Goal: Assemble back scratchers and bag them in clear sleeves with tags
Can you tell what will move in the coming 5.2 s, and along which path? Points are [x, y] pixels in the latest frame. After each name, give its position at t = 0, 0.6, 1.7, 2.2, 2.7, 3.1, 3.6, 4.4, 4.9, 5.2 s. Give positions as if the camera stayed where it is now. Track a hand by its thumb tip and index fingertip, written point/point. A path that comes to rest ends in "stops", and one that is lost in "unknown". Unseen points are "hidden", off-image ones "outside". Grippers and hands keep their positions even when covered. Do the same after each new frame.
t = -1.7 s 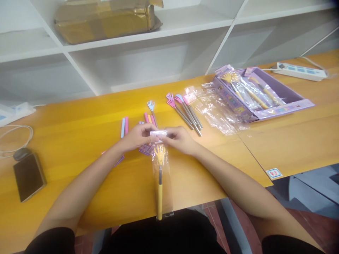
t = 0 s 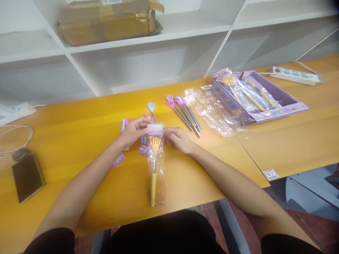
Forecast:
bagged yellow back scratcher: [155, 164] [153, 147] [225, 104] [257, 84] stops
pink-claw telescopic back scratcher: [181, 116] [181, 116] [181, 116] [181, 116] [181, 116] [183, 109] [186, 106] hidden hidden hidden
left hand: [152, 129]/[152, 125] [131, 113]/[128, 108] [174, 171]/[177, 174] [172, 170]/[174, 174] [172, 170]/[173, 175] [152, 133]/[152, 120] [153, 135]/[148, 113] [149, 123]/[152, 117] [150, 121]/[155, 122] [147, 121]/[152, 121]
right hand: [163, 133]/[164, 143] [152, 147]/[155, 146] unknown

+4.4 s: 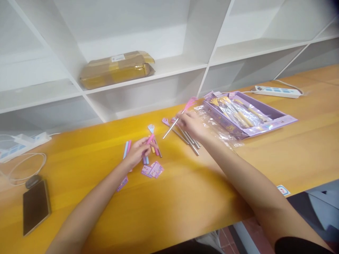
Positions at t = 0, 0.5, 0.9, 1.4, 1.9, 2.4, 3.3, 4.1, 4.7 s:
pink-claw telescopic back scratcher: [179, 119] [171, 125] [164, 128] hidden hidden hidden [109, 143] [137, 144] [121, 152]
pink handle grip: [149, 142] [148, 143] [144, 144] [131, 144] [95, 157] [88, 144] [108, 151] [109, 157] [92, 159]
left hand: [151, 145]/[154, 138] [151, 143]/[156, 144] [149, 144]/[154, 143] [130, 146]/[139, 141] [92, 155]/[102, 151] [87, 144]/[98, 139] [102, 153]/[114, 147] [104, 159]/[116, 152] [111, 156]/[118, 155]
right hand: [177, 113]/[179, 120] [180, 111]/[179, 121] [183, 111]/[180, 121] [185, 114]/[178, 127] [161, 110]/[152, 138] [207, 69]/[181, 77] [159, 110]/[158, 122] [152, 131]/[154, 141] [133, 148]/[144, 151]

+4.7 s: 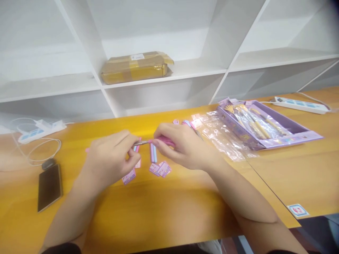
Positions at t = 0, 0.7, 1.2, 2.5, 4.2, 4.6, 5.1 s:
pink-claw telescopic back scratcher: [153, 141] [149, 144] [156, 105] [165, 104] hidden [167, 95] [157, 123]
pink handle grip: [111, 147] [101, 150] [39, 129] hidden hidden [70, 115] [125, 131]
left hand: [128, 147]/[135, 147] [134, 147]/[137, 151] [65, 126]/[66, 129] [75, 125]/[70, 129] unknown
right hand: [152, 142]/[162, 146] [148, 147]/[150, 147] [235, 86]/[224, 94] [255, 94]/[239, 88] unknown

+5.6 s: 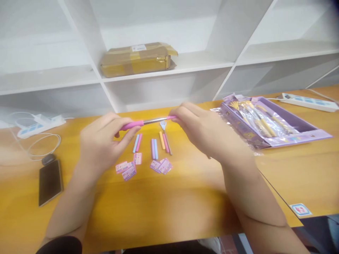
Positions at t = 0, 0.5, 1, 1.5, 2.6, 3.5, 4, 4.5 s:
pink-claw telescopic back scratcher: [162, 119] [152, 128] [150, 128] [174, 92] [180, 83] [166, 90] [153, 122] [161, 120]
pink handle grip: [128, 126] [123, 129] [110, 128] [55, 108] [53, 101] [60, 103] [130, 128] [131, 123]
left hand: [135, 127]/[138, 124] [127, 132]/[128, 133] [127, 133]/[131, 134] [65, 114]/[66, 111] [69, 109]/[56, 109] [82, 107]/[74, 106] [141, 126]/[133, 121] [140, 126]/[139, 123]
right hand: [174, 120]/[173, 122] [163, 130]/[166, 132] [161, 130]/[161, 134] [269, 82]/[256, 83] [286, 71]/[274, 68] [260, 85]/[241, 83] [178, 122]/[167, 122] [172, 121]/[172, 122]

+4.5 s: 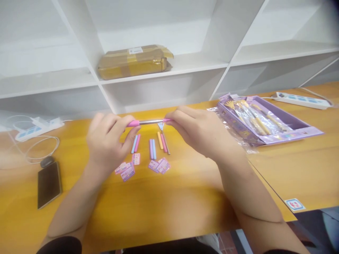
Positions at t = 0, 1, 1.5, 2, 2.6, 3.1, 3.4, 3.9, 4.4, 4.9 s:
pink-claw telescopic back scratcher: [158, 121] [151, 130] [141, 108] [160, 91] [174, 91] [188, 88] [187, 87] [183, 89] [152, 116] [153, 124]
pink handle grip: [128, 124] [111, 127] [73, 115] [41, 106] [42, 113] [50, 113] [51, 109] [52, 109] [107, 126] [116, 129]
left hand: [137, 127]/[136, 124] [126, 132]/[130, 131] unknown
right hand: [168, 122]/[169, 123] [161, 131]/[167, 139] [204, 106]/[191, 109] [265, 86]/[246, 83] [274, 79]/[264, 72] [293, 77]/[288, 66] [293, 80]/[284, 70] [285, 80]/[272, 77] [178, 116]/[168, 120] [174, 120]/[168, 129]

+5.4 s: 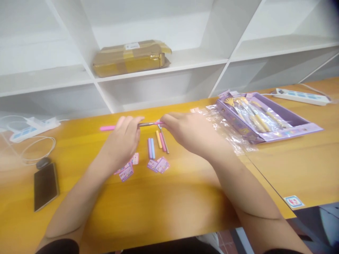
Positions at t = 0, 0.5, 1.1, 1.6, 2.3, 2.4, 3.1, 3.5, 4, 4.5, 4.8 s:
pink-claw telescopic back scratcher: [154, 123] [165, 123] [163, 120] [155, 117] [160, 129] [160, 125] [184, 97] [150, 133] [154, 126] [152, 126] [150, 123]
pink handle grip: [117, 128] [145, 137] [145, 138] [145, 135] [152, 159] [151, 157] [176, 124] [174, 141] hidden hidden hidden
clear plastic sleeve: hidden hidden [224, 127] [233, 116] [158, 140] [155, 127] [115, 102] [83, 99] [117, 112] [120, 117] [126, 118]
left hand: [137, 131]/[146, 122] [144, 140]/[146, 139] [149, 140]/[147, 138] [145, 142]/[157, 140] [166, 151]/[164, 158] [163, 145]/[164, 152] [147, 127]/[147, 132] [115, 108]/[116, 118] [125, 116]/[119, 115] [132, 119]/[133, 118] [138, 124]/[136, 122]
right hand: [163, 125]/[169, 129] [182, 114]/[186, 118] [217, 122]/[224, 121] [225, 111]/[228, 108] [147, 138]/[157, 135] [149, 128]/[160, 128] [179, 93]/[177, 98] [156, 134]/[165, 150] [157, 127]/[162, 144] [156, 127]/[157, 140] [156, 125]/[154, 125]

